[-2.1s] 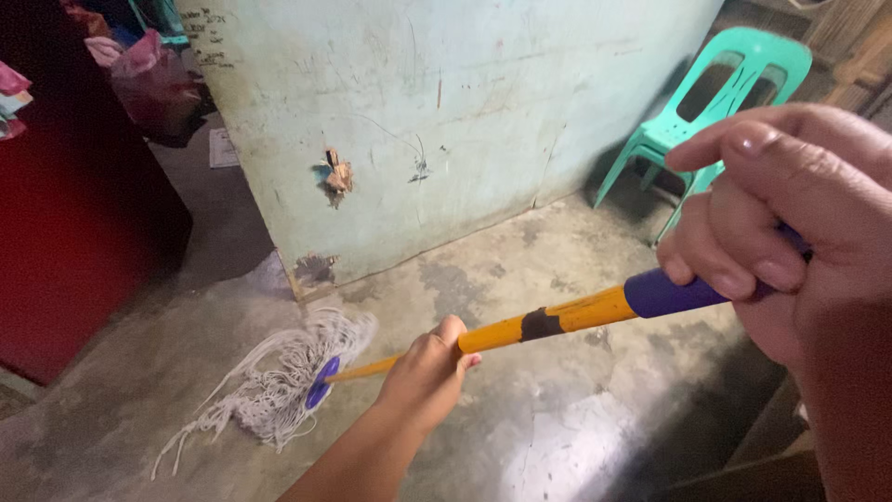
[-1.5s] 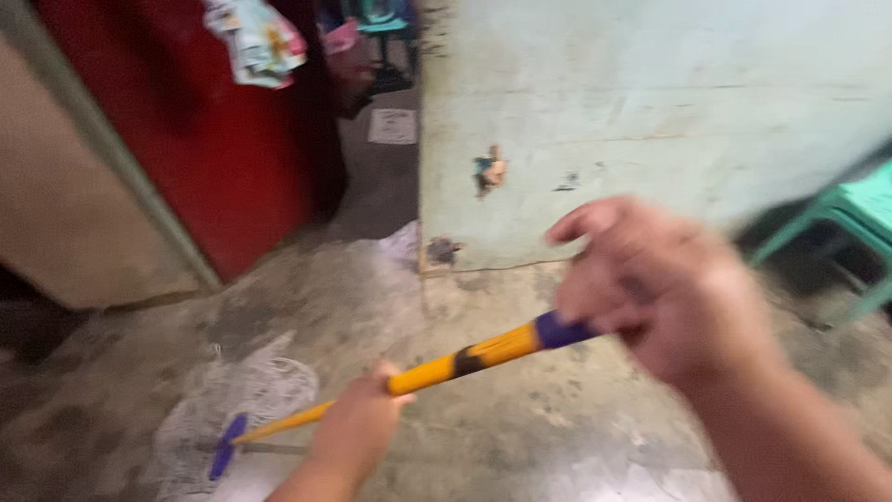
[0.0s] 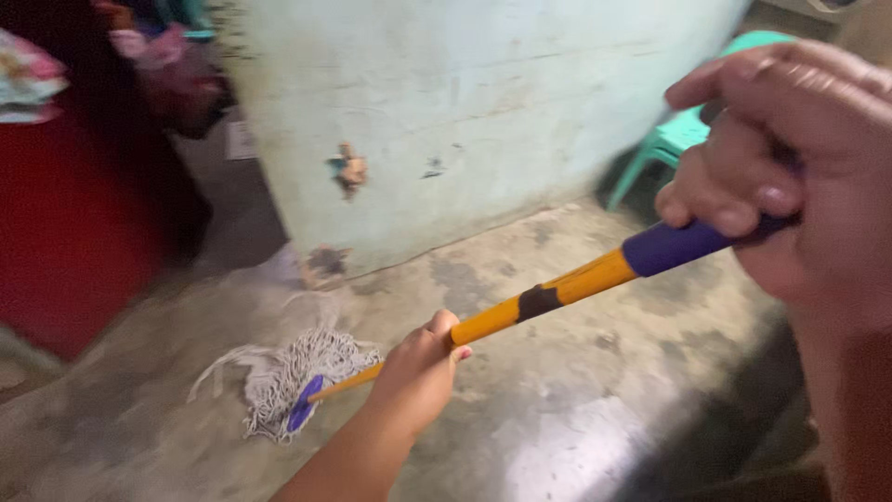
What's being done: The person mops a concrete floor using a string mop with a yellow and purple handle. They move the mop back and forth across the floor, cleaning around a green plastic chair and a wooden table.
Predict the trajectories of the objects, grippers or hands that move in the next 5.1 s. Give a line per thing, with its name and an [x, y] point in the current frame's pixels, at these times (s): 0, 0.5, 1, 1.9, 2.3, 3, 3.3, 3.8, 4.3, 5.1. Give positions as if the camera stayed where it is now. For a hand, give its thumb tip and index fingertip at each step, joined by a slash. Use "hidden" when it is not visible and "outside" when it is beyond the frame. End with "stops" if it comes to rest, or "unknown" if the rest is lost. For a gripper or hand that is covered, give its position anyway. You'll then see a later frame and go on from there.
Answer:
string mop with yellow and purple handle: [369, 374] outside [158, 480] [478, 362] [357, 423] [301, 455] [496, 358] [686, 282] [581, 369] [477, 468]
left hand: [468, 345]/[450, 337] [277, 428]/[254, 416] [287, 439]/[268, 430] [539, 362]/[527, 347] [446, 395]/[430, 383] [379, 444]/[363, 429] [524, 381]/[511, 367] [677, 315]/[661, 303] [605, 344]/[580, 336] [510, 403]/[486, 388]
right hand: [752, 64]/[691, 102] [349, 181]/[333, 182] [383, 249]/[370, 271] outside/[856, 188] [710, 175]/[666, 199] [568, 295]/[542, 317] [836, 240]/[793, 254] outside outside/[864, 105] [737, 137]/[707, 157]

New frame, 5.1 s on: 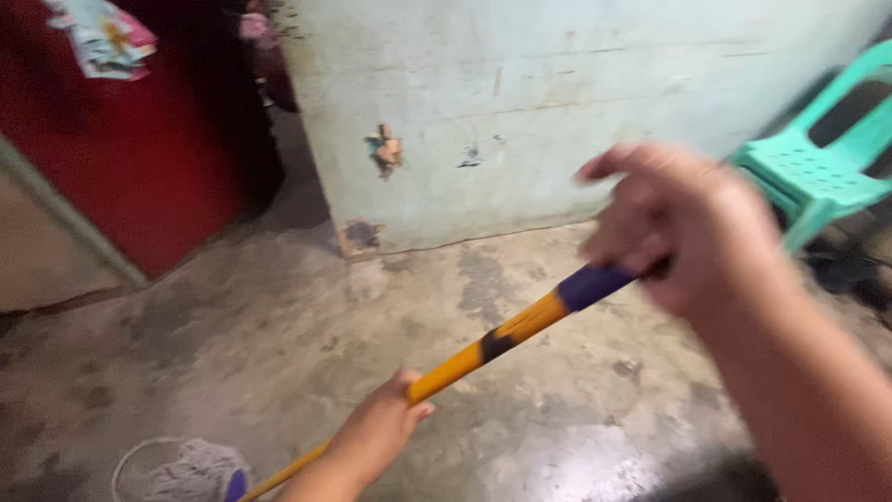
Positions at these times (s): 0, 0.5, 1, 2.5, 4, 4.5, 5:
string mop with yellow and purple handle: [318, 453] outside outside [480, 312] [386, 318] [489, 279] [703, 275]
left hand: [429, 406]/[413, 386] [420, 415]/[399, 401] outside [511, 343]/[494, 334] [445, 349]/[430, 343] [538, 332]/[521, 318] [703, 338]/[697, 328]
right hand: [629, 155]/[602, 174] [634, 105]/[612, 112] [367, 365]/[360, 386] [672, 243]/[653, 263] [613, 212]/[594, 238] [789, 211]/[750, 233] outside

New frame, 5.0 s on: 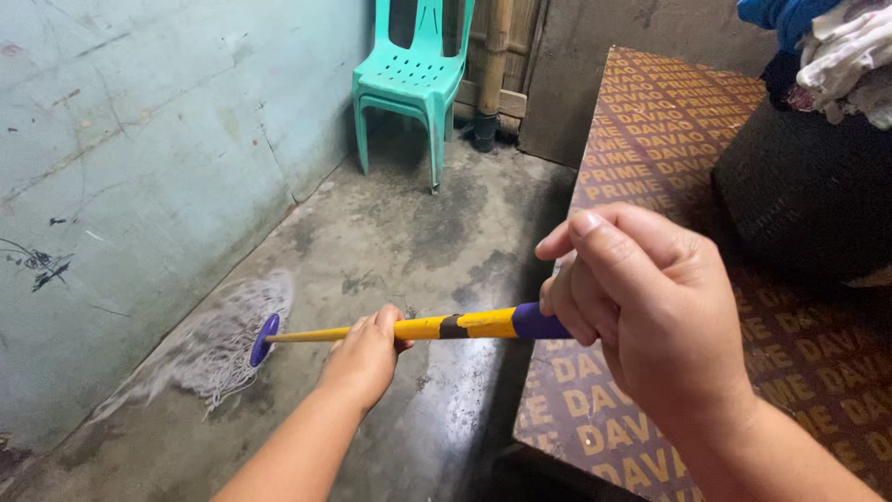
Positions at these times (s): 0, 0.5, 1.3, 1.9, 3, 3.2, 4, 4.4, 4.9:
string mop with yellow and purple handle: [329, 335] [201, 484] outside [422, 317] outside outside [175, 205] outside [164, 216]
left hand: [405, 337]/[396, 329] [342, 388]/[315, 387] outside [478, 320]/[474, 310] [169, 465]/[157, 386] [127, 447]/[115, 378] [175, 313]/[157, 274] [165, 259]/[150, 214] [86, 278]/[88, 224]
right hand: [587, 218]/[558, 258] [455, 102]/[444, 152] [282, 318]/[280, 355] outside/[816, 146] outside unknown

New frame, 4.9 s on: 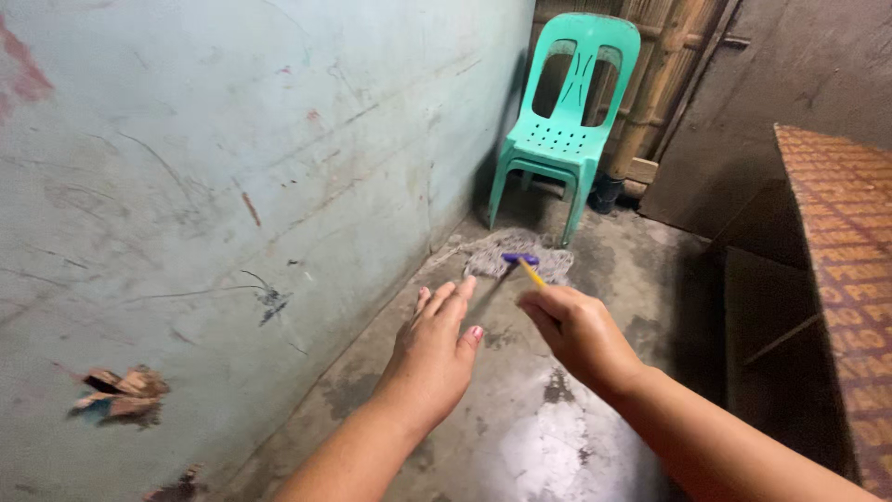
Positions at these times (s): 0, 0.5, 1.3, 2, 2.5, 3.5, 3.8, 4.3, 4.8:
string mop with yellow and purple handle: [531, 273] [508, 318] [544, 180] [563, 153] [561, 169] [540, 306] [541, 323] outside outside
left hand: [477, 331]/[470, 279] [478, 325]/[475, 277] [472, 266]/[465, 236] [511, 235]/[504, 207] [483, 245]/[475, 219] [494, 357]/[502, 315] [500, 390]/[508, 344] outside outside
right hand: [526, 313]/[524, 304] [548, 334]/[540, 307] [573, 190]/[569, 182] [587, 131]/[584, 123] [584, 182]/[585, 175] [672, 302]/[675, 271] [614, 374]/[598, 349] outside unknown

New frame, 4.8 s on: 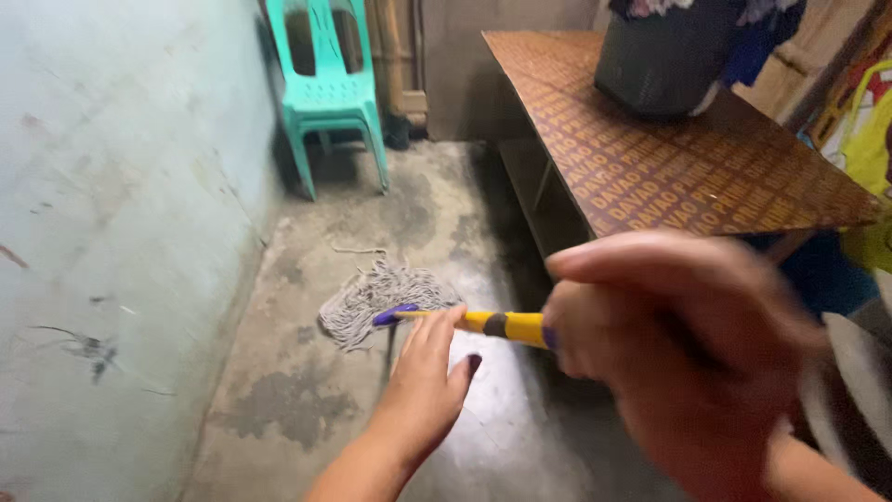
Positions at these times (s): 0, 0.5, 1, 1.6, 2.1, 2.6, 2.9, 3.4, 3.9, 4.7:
string mop with yellow and purple handle: [471, 321] [372, 289] [296, 501] [395, 271] [369, 324] [362, 295] [379, 268] [292, 401] [390, 279] [402, 302]
left hand: [474, 358]/[464, 305] [344, 434]/[336, 366] [398, 430]/[388, 355] [389, 391]/[374, 324] [407, 384]/[393, 317] [369, 403]/[355, 332] [347, 411]/[329, 346] [378, 402]/[365, 335] [351, 415]/[334, 353] [419, 375]/[403, 317]
right hand: [566, 321]/[567, 284] [407, 362]/[403, 346] outside/[539, 432] [443, 320]/[435, 295] [478, 314]/[465, 255] [412, 300]/[431, 244] [414, 315]/[409, 297] [400, 366]/[421, 293] [409, 344]/[414, 336] [446, 352]/[441, 325]

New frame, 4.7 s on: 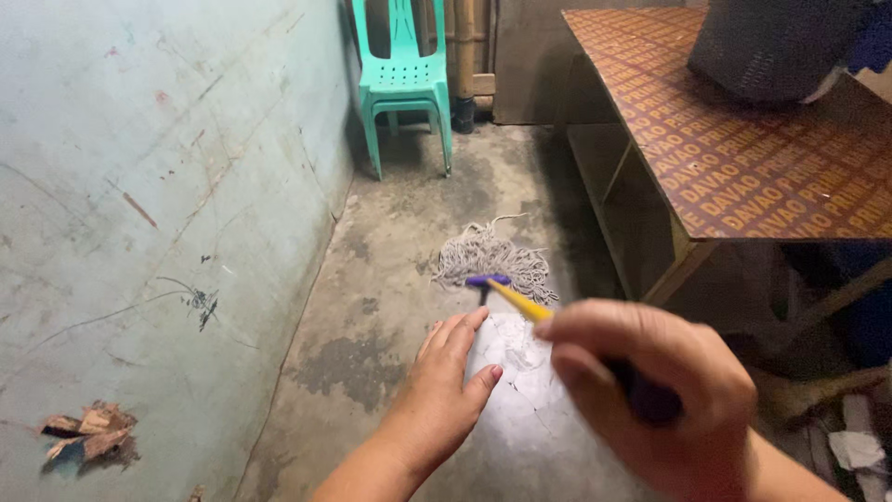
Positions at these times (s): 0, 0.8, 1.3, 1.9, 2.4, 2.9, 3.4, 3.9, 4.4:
string mop with yellow and purple handle: [517, 300] [517, 271] [576, 254] [562, 195] [521, 120] [521, 66] [541, 86] [565, 9] [574, 33]
left hand: [496, 370]/[480, 312] [516, 384]/[501, 317] [545, 349]/[524, 295] [572, 287]/[548, 224] [511, 183]/[501, 133] [520, 161]/[511, 119] [490, 115]/[473, 83] [553, 98]/[541, 63] [548, 104]/[531, 71]
right hand: [559, 351]/[558, 324] [506, 380]/[474, 365] [557, 319]/[544, 302] [575, 251]/[571, 237] [522, 152]/[534, 150] [546, 82]/[538, 61] [558, 117]/[559, 112] outside [596, 30]/[589, 26]

